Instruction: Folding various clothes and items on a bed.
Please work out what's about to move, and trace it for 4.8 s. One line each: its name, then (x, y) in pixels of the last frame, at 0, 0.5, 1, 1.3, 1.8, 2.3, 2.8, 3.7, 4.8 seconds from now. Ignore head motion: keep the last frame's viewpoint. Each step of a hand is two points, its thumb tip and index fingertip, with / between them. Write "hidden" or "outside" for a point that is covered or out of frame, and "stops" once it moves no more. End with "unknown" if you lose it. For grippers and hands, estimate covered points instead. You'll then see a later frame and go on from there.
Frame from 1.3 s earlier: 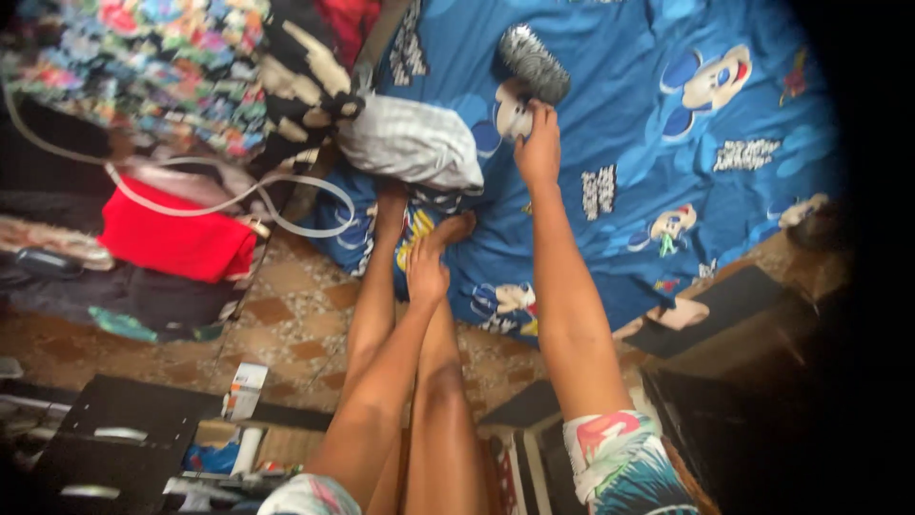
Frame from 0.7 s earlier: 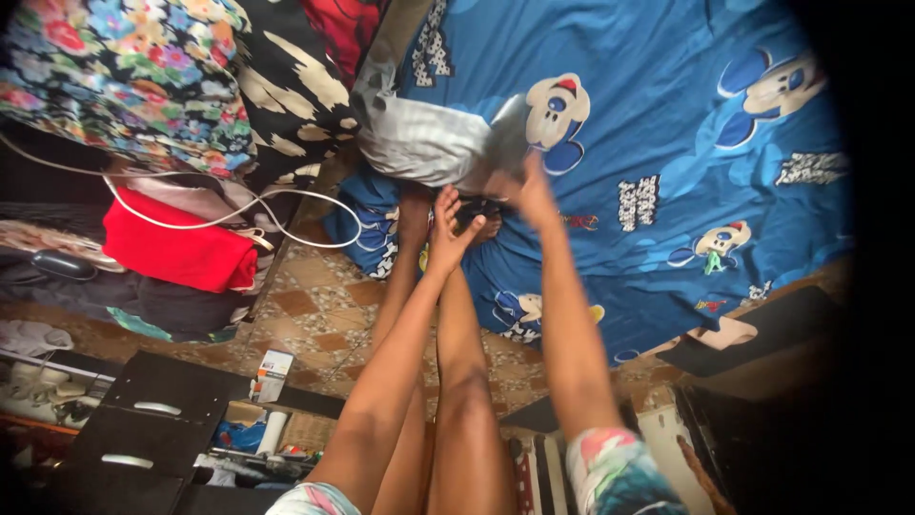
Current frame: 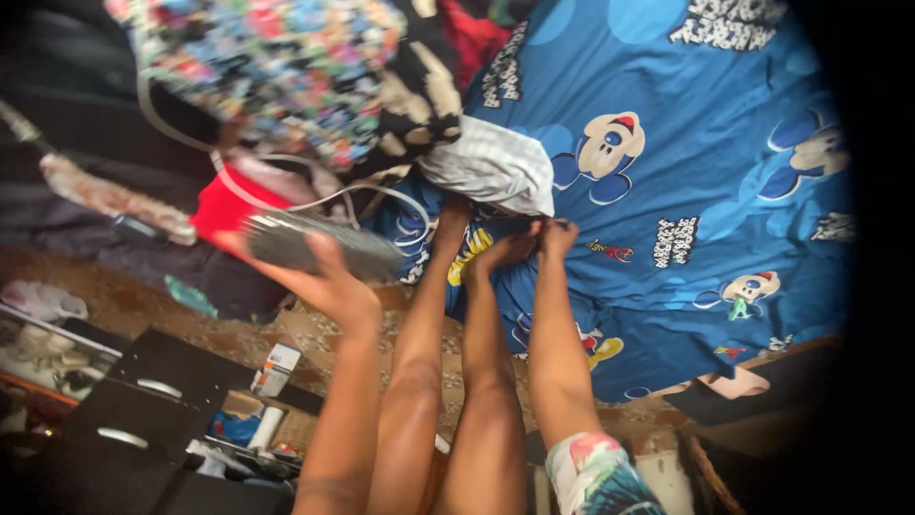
zebra-striped glasses case: (320, 246) (261, 164) (282, 152) stops
white-grey garment: (490, 167) (490, 167) (504, 167) (495, 162) (456, 317) (523, 334) (497, 386) (255, 388) (190, 267)
left hand: (327, 233)/(234, 240) (243, 182)/(175, 203) (463, 292)/(452, 267) (454, 273)/(440, 251) (457, 278)/(437, 250) (490, 302)/(468, 249) (477, 445)/(450, 353) (267, 445)/(250, 392) (204, 312)/(213, 319)
right hand: (549, 214)/(561, 218) (508, 55)/(528, 46) (544, 155)/(562, 151) (517, 191)/(521, 181) (486, 410)/(459, 371) (555, 350)/(544, 308) (468, 457)/(504, 377) (201, 505)/(157, 445) (305, 320)/(311, 281)

